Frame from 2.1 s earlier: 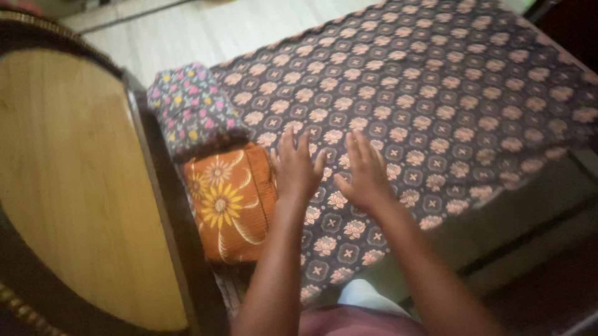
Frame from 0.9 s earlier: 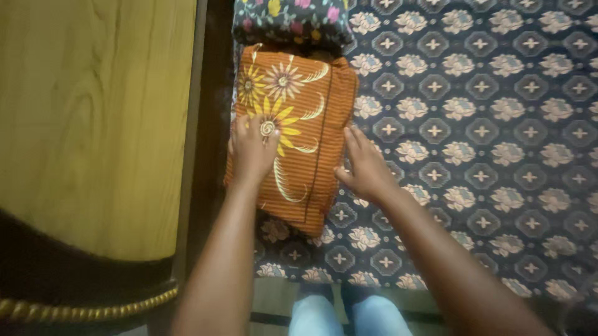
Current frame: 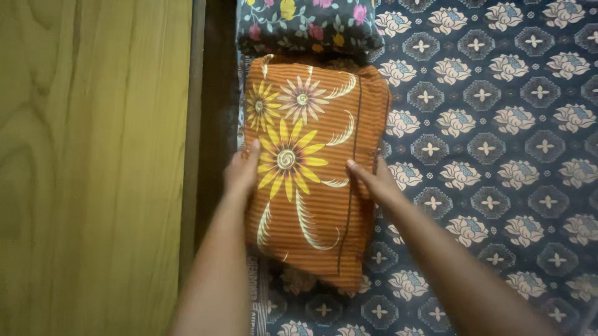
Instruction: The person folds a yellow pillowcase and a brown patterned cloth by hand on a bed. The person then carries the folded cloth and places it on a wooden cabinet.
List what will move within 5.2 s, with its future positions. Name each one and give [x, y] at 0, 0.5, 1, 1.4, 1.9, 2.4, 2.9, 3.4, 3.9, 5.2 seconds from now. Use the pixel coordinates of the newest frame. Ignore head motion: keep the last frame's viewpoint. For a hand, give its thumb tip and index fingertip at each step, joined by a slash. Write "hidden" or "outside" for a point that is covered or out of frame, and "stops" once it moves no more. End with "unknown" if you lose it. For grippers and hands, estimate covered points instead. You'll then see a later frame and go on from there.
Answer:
orange floral pillowcase: [314, 170] [314, 173] [341, 204] [395, 262] outside outside outside outside outside outside
left hand: [258, 142]/[251, 153] [254, 123]/[270, 140] [276, 175]/[281, 178] [296, 227]/[330, 226] outside/[445, 286] outside outside outside outside outside
right hand: [349, 162]/[360, 158] [369, 147]/[352, 159] [414, 178]/[391, 190] [547, 240]/[481, 229] outside outside outside outside unknown

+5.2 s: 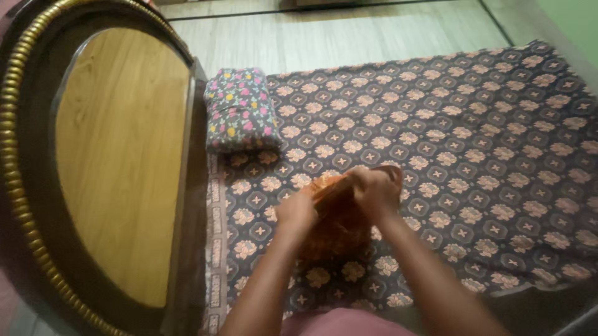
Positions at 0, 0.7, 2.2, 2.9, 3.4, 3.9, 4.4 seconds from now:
orange floral pillowcase: [338, 215] [338, 213] [337, 228] [348, 244] [342, 246] [336, 243] [356, 243]
pale yellow pillow: hidden hidden [320, 214] [331, 221] [333, 215] [334, 211] [318, 216]
left hand: [310, 207]/[308, 195] [306, 195]/[307, 207] [295, 210]/[293, 210] [306, 228]/[290, 209] [332, 223]/[333, 199] [296, 214]/[301, 193] [351, 215]/[356, 205]
right hand: [356, 180]/[349, 176] [329, 200]/[328, 190] [328, 215]/[324, 211] [352, 220]/[346, 199] [336, 221]/[336, 197] [383, 229]/[376, 196] [391, 223]/[384, 194]

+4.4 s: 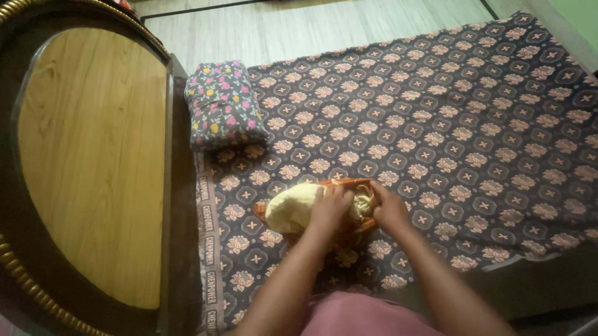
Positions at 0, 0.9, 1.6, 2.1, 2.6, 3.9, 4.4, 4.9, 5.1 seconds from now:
orange floral pillowcase: [348, 231] [330, 235] [330, 246] [320, 253] [315, 254] [327, 243] [334, 256] [333, 261] [326, 259]
pale yellow pillow: [308, 207] [298, 211] [292, 220] [321, 215] [341, 200] [357, 209] [366, 216] [348, 223] [322, 216]
left hand: [342, 204]/[346, 193] [309, 206]/[316, 189] [315, 213]/[317, 202] [282, 226]/[271, 190] [298, 213]/[299, 212] [301, 222]/[297, 219] [326, 216]/[311, 188] [312, 214]/[307, 209] [291, 204]/[283, 202]
right hand: [381, 209]/[373, 180] [368, 212]/[357, 198] [343, 215]/[344, 169] [371, 214]/[365, 201] [319, 240]/[308, 178] [368, 193]/[372, 183] [359, 207]/[363, 197] [327, 219]/[326, 175] [356, 238]/[355, 181]

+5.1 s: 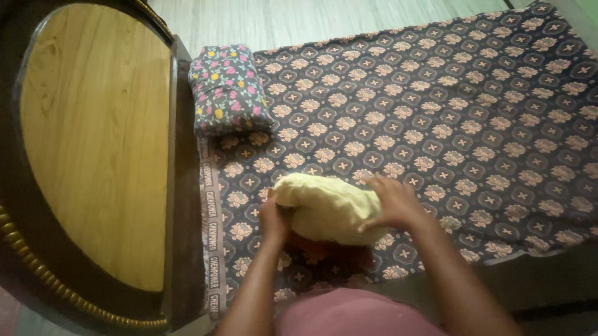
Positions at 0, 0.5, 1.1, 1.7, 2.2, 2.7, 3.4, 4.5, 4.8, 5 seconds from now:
orange floral pillowcase: [332, 252] [339, 246] [332, 236] [330, 234] [338, 237] [344, 241] [344, 234] [323, 242] [326, 238] [328, 237]
pale yellow pillow: [329, 209] [308, 197] [284, 202] [284, 202] [292, 207] [303, 207] [286, 212] [354, 204] stops
left hand: [298, 196]/[289, 194] [352, 215]/[351, 173] [324, 201]/[333, 189] [320, 190]/[324, 183] [316, 191]/[318, 183] [312, 189]/[311, 184] [330, 205]/[336, 195] [316, 204]/[316, 193] [293, 199]/[294, 201] [296, 205]/[296, 207]
right hand: [363, 233]/[363, 176] [370, 208]/[364, 204] [356, 201]/[363, 193] [352, 201]/[348, 187] [362, 202]/[367, 193] [376, 208]/[382, 203] [340, 201]/[337, 193] [329, 197]/[322, 194] [332, 196]/[317, 193] [337, 195]/[323, 191]

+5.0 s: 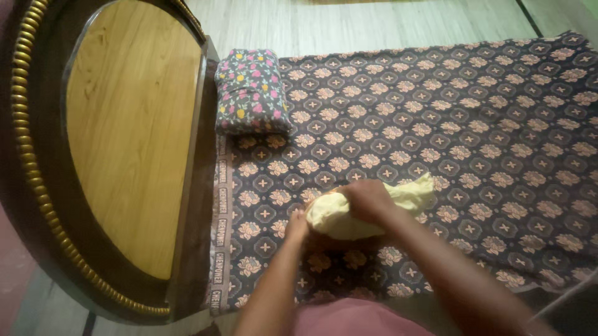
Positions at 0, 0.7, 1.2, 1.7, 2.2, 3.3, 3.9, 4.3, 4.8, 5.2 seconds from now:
orange floral pillowcase: [335, 244] [319, 231] [316, 233] [338, 249] [330, 248] [347, 242] [352, 251] [349, 252] [351, 253] [356, 251]
pale yellow pillow: [366, 210] [377, 206] [389, 205] [382, 218] [341, 214] [307, 207] [311, 209] stops
left hand: [306, 208]/[305, 211] [298, 222]/[292, 227] [286, 221]/[279, 221] [347, 216]/[351, 191] [300, 202]/[300, 194] [330, 208]/[338, 199] [328, 196]/[329, 188] [329, 198]/[329, 191] [321, 196]/[323, 190] [314, 197]/[313, 189]
right hand: [352, 200]/[338, 195] [391, 195]/[383, 186] [399, 180]/[392, 173] [361, 204]/[354, 194] [388, 222]/[382, 213] [373, 203]/[372, 186] [361, 214]/[370, 211] [368, 216]/[372, 212] [373, 216]/[378, 212] [381, 220]/[382, 217]

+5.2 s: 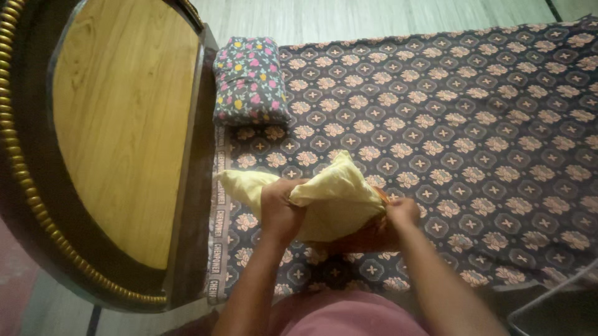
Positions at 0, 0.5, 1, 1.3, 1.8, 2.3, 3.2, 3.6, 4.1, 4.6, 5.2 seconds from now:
orange floral pillowcase: [363, 239] [366, 232] [351, 231] [346, 241] [325, 245] [306, 234] [306, 226] [292, 220] [308, 229] [339, 250] [339, 250]
pale yellow pillow: [313, 202] [310, 202] [296, 210] [325, 210] [343, 207] [363, 210] [370, 206] [379, 199] [383, 204] [382, 211] [349, 208]
left hand: [315, 185]/[314, 177] [319, 186]/[322, 177] [348, 206]/[340, 184] [302, 220]/[291, 170] [304, 196]/[304, 190] [307, 187]/[309, 191] [279, 214]/[276, 219] [262, 215]/[268, 218] [283, 220]/[282, 224] [354, 227]/[346, 177] [314, 193]/[314, 189]
right hand: [388, 208]/[390, 205] [375, 196]/[386, 187] [355, 203]/[350, 197] [377, 203]/[373, 193] [339, 227]/[332, 169] [345, 209]/[341, 183] [384, 180]/[377, 186] [422, 173]/[414, 174] [421, 176]/[416, 174] [362, 199]/[362, 188] [372, 224]/[377, 172]

